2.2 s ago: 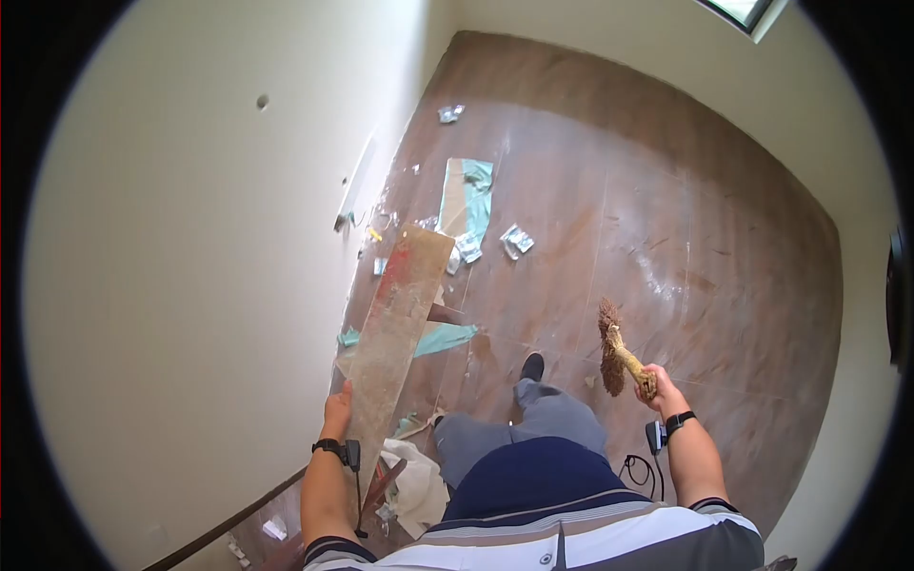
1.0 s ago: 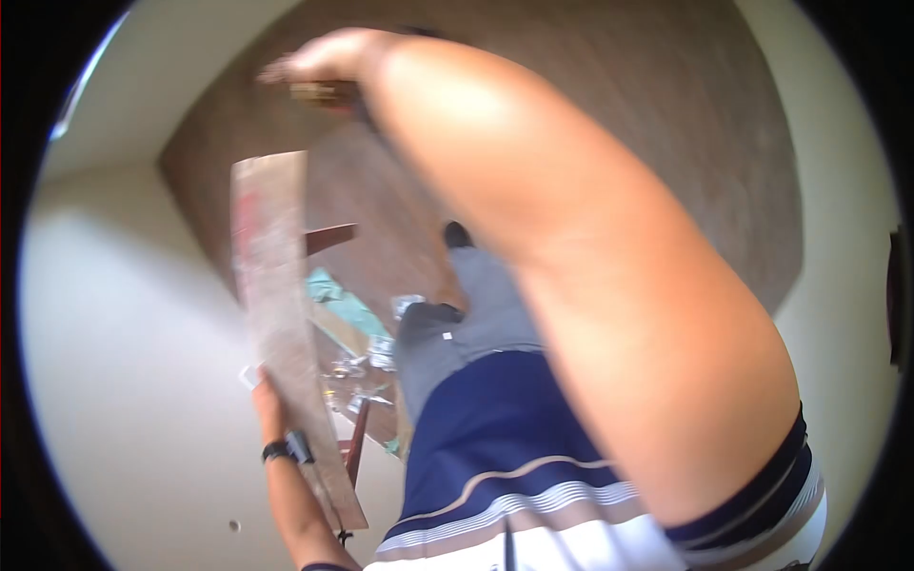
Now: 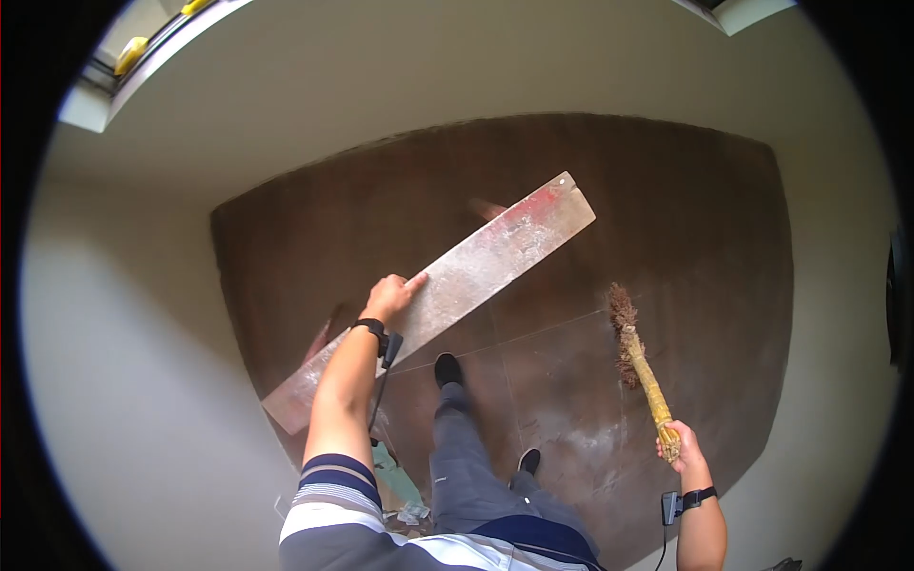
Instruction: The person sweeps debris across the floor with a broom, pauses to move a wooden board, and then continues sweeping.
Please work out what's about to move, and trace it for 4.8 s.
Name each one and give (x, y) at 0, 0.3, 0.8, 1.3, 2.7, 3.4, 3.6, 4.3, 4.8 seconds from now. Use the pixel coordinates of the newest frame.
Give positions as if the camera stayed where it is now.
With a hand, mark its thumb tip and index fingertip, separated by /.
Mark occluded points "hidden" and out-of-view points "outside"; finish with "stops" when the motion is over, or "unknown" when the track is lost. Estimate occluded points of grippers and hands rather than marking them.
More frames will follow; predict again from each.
straw broom with yellow handle: (640, 365) (659, 374) (641, 410) hidden outside outside outside outside outside
long wooden plank bench: (436, 295) (438, 322) (340, 443) stops
silvery plastic packet: (351, 457) (351, 457) (351, 457) (351, 457) (351, 457) outside outside outside outside
left hand: (425, 279)/(409, 296) (429, 295)/(416, 309) (386, 304)/(377, 311) outside outside outside outside outside outside
right hand: (674, 425)/(665, 432) (704, 437)/(699, 443) (721, 446)/(717, 447) (737, 469)/(733, 474) outside outside outside outside outside

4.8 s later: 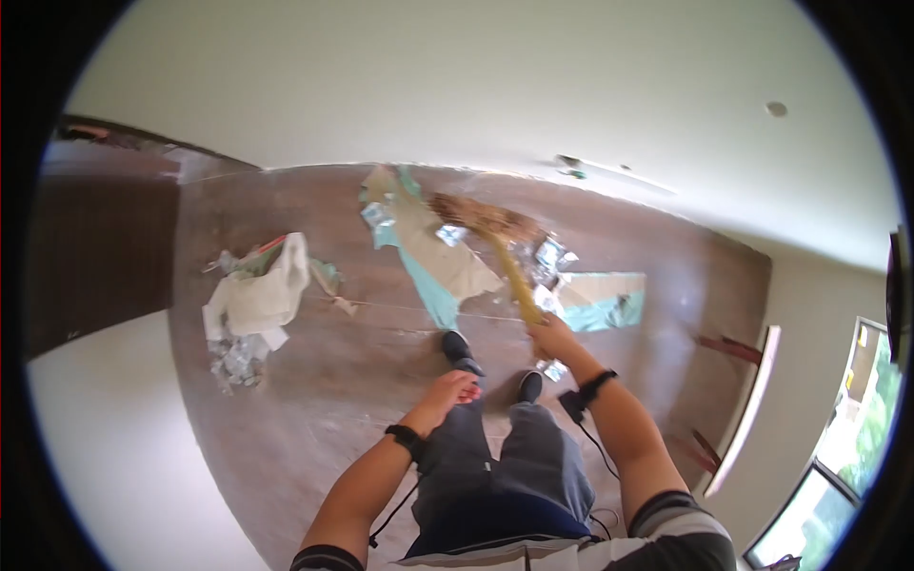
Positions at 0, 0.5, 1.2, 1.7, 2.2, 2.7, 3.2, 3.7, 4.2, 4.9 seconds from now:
straw broom with yellow handle: (503, 251) (670, 293) (596, 299) (656, 379) (557, 386) (396, 330) (408, 332) (569, 263) (531, 227) (514, 218)
rectangular tan and green sheet: (600, 300) (600, 300) (489, 304) (498, 291) (498, 291) (403, 283) (330, 250) stops
tapered tan and green sheet: (431, 254) (431, 254) (431, 254) (431, 254) (431, 254) (351, 249) (353, 198) stops
small tape roll: (502, 199) (502, 199) (502, 199) (502, 199) (502, 199) (502, 199) (502, 199) (502, 199) (479, 180) hidden
left hand: (470, 376)/(476, 382) (501, 401)/(505, 403) (531, 388)/(533, 392) (543, 382)/(543, 387) (423, 404)/(431, 407) (331, 400)/(344, 401) (327, 379)/(341, 381) (405, 275)/(416, 284) (419, 251)/(429, 260) (394, 259)/(406, 268)
right hand: (531, 330)/(536, 330) (657, 321)/(657, 331) (601, 351)/(595, 358) (631, 407)/(627, 410) (529, 403)/(525, 407) (370, 352)/(367, 358) (432, 382)/(427, 389) (531, 291)/(528, 300) (528, 288)/(525, 295) (494, 265)/(498, 277)

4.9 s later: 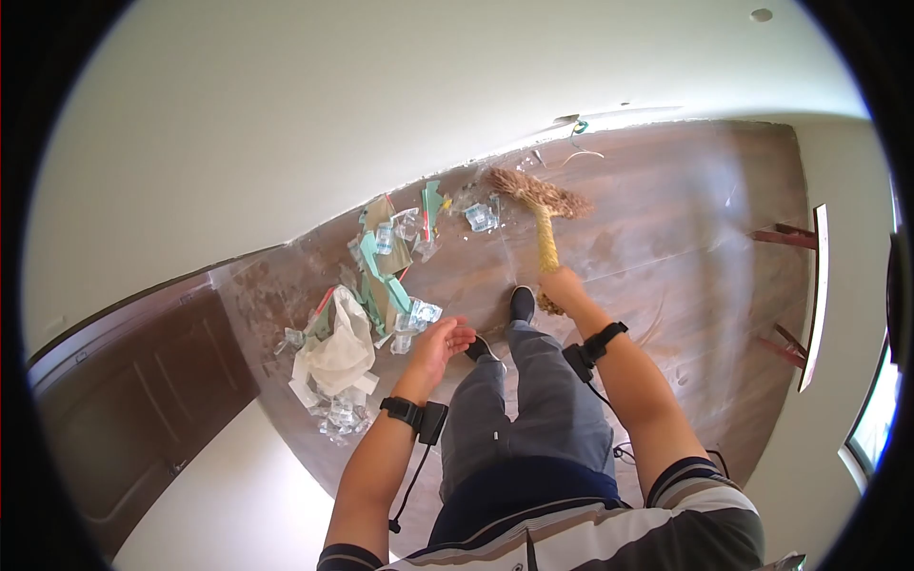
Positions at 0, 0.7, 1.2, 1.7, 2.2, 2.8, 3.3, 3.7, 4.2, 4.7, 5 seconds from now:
straw broom with yellow handle: (544, 221) (610, 232) (625, 221) (589, 218) (491, 230) (471, 273) (309, 334) (307, 335) (330, 301) (260, 368) (270, 379)
rectangular tan and green sheet: (383, 293) (383, 293) (383, 293) (383, 293) (383, 293) (383, 293) (332, 311) (296, 334) (296, 334) (308, 336) (317, 305)
tapered tan and green sheet: (381, 236) (381, 236) (381, 236) (381, 236) (381, 236) (381, 236) (307, 270) (255, 315) (255, 315) (240, 367) (284, 308)
silvery plastic packet: (481, 217) (481, 217) (481, 217) (481, 217) (473, 220) (391, 286) hidden hidden hidden hidden hidden
left hand: (452, 321)/(465, 321) (476, 318)/(488, 320) (467, 321)/(479, 322) (450, 333)/(462, 332) (427, 356)/(440, 354) (375, 383)/(387, 383) (315, 395)/(328, 391) (315, 402)/(329, 399) (333, 418)/(344, 414) (290, 417)/(300, 411) (305, 443)/(314, 439)
right hand: (543, 278)/(551, 283) (588, 270)/(589, 278) (592, 272)/(592, 281) (552, 248)/(554, 258) (472, 304)/(498, 291) (453, 318)/(459, 321) (317, 352)/(322, 356) (328, 361)/(334, 364) (331, 329)/(336, 331) (274, 376)/(278, 379) (291, 397)/(298, 400)

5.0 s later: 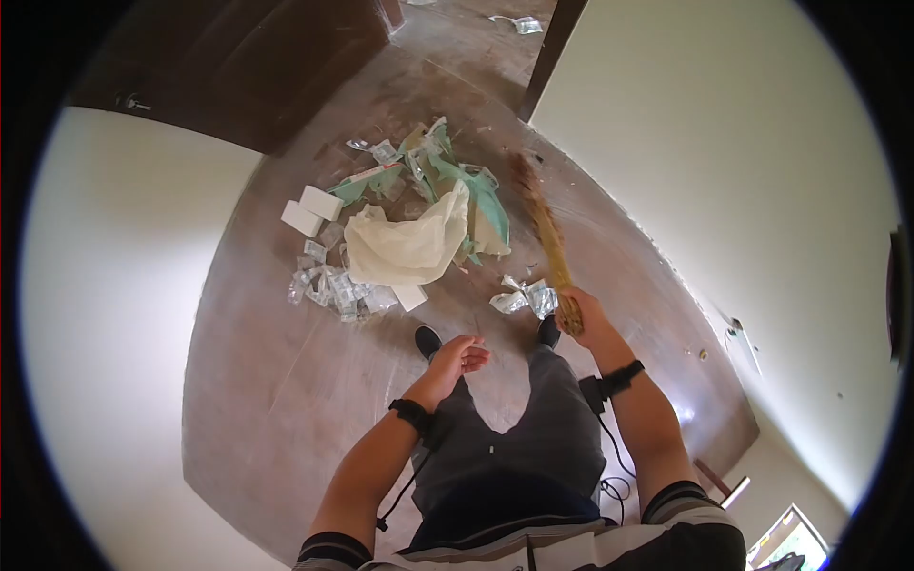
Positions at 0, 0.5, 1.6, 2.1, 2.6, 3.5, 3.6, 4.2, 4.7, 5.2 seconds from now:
straw broom with yellow handle: (547, 236) (513, 320) (540, 170) (458, 127) (252, 248) (294, 232) (311, 185) (343, 40) (218, 161) (279, 60)
large white plastic bag: (407, 243) (407, 243) (407, 243) (407, 243) (407, 243) (407, 243) (412, 185) (450, 157) stops
small white box: (321, 203) (321, 203) (321, 203) (321, 203) (321, 203) (321, 203) (292, 166) (284, 137) (284, 137) (350, 30)
small white box: (301, 218) (301, 218) (301, 218) (301, 218) (301, 218) (301, 218) (291, 193) (306, 164) (306, 164) (362, 76)
left hand: (469, 338)/(481, 342) (360, 345)/(373, 348) (384, 276)/(400, 284) (354, 260)/(370, 265) (288, 306)/(302, 309) (280, 332)/(297, 333) (293, 304)/(310, 306) (317, 209)/(336, 217) (236, 231)/(251, 236) (218, 173)/(228, 180)
right hand: (565, 289)/(561, 299) (519, 316)/(513, 321) (511, 175)/(509, 180) (472, 180)/(473, 189) (292, 295)/(302, 298) (323, 199)/(325, 217) (340, 153)/(340, 171) (368, 50)/(363, 60) (236, 149)/(235, 155) (280, 85)/(276, 93)

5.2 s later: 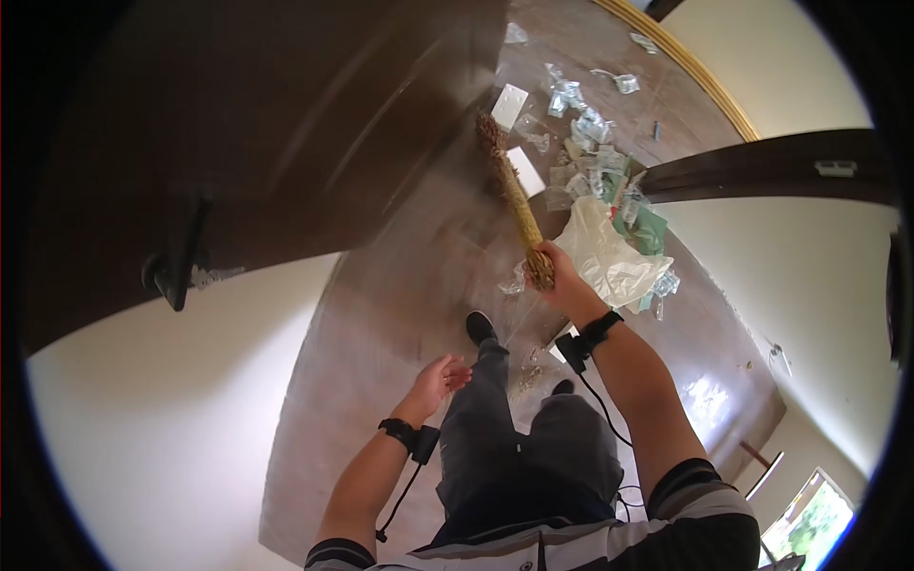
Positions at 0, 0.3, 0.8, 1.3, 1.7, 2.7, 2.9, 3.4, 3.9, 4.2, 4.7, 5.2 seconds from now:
straw broom with yellow handle: (513, 193) (607, 251) (586, 458) (608, 342) (643, 221) (710, 281) (700, 250) (708, 128) (710, 165) (695, 243) (674, 220) (682, 244)
large white plastic bag: (607, 257) (607, 257) (607, 257) (607, 257) (654, 199) (669, 225) (653, 200) (612, 120) (598, 109) stops
rectangular tan and green sheet: (643, 228) (643, 228) (643, 228) (643, 228) (643, 228) (643, 228) (633, 198) (622, 99) (613, 89) stops
small white box: (508, 107) (519, 59) stops
small white box: (526, 171) (520, 74) stops
small white box: (563, 347) (563, 347) (563, 347) (601, 313) hidden hidden hidden hidden hidden hidden hidden hidden
left hand: (447, 357)/(463, 361) (472, 341)/(484, 348) (515, 380)/(515, 388) (508, 295)/(506, 313) (541, 228)/(543, 250) (623, 231)/(615, 248) (641, 229)/(633, 245) (596, 172)/(592, 193) (592, 137)/(594, 161) (587, 150)/(588, 171) (594, 159)/(592, 180) (592, 157)/(591, 179)
right hand: (539, 247)/(532, 256) (645, 338)/(630, 343) (594, 473)/(588, 475) (589, 337)/(583, 341) (640, 234)/(630, 234) (692, 287)/(686, 290) (682, 238)/(678, 241) (709, 140)/(705, 139) (723, 213)/(713, 217) (676, 241)/(671, 243) (657, 261)/(661, 266) (652, 246)/(652, 255)

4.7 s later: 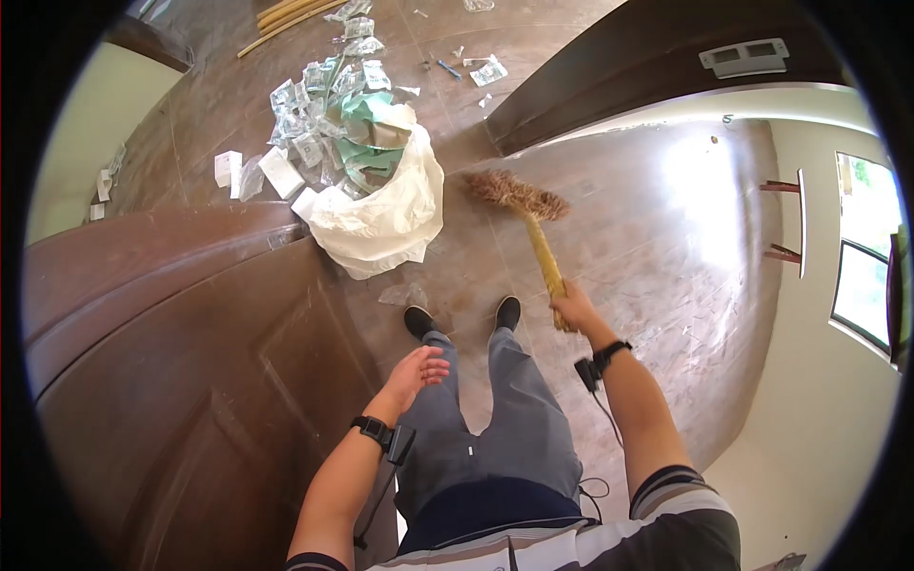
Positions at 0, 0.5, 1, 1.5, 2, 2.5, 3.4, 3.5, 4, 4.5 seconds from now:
straw broom with yellow handle: (534, 228) (562, 224) (517, 263) (394, 217) (355, 82) (347, 218) (340, 141) (337, 140) (327, 142) (294, 11)
large white plastic bag: (378, 218) (378, 218) (378, 218) (345, 205) (294, 95) (329, 111) stops
rectangular tan and green sheet: (371, 136) (371, 136) (371, 136) (371, 136) (321, 32) (338, 38) stops
small white box: hidden hidden hidden hidden (290, 126) (285, 106) hidden hidden hidden hidden
left hand: (424, 346)/(441, 352) (422, 349)/(440, 354) (435, 342)/(451, 347) (385, 330)/(402, 330) (358, 290)/(378, 288) (391, 230)/(390, 234) (376, 231)/(393, 233) (368, 223)/(387, 226) (342, 225)/(360, 228) (320, 35)/(339, 49)
right hand: (550, 303)/(560, 282) (538, 267)/(546, 262) (528, 331)/(525, 332) (423, 182)/(414, 184) (412, 88)/(401, 95) (395, 190)/(400, 205) (411, 109)/(409, 125) (410, 111)/(409, 129) (356, 115)/(365, 119) outside/(347, 4)

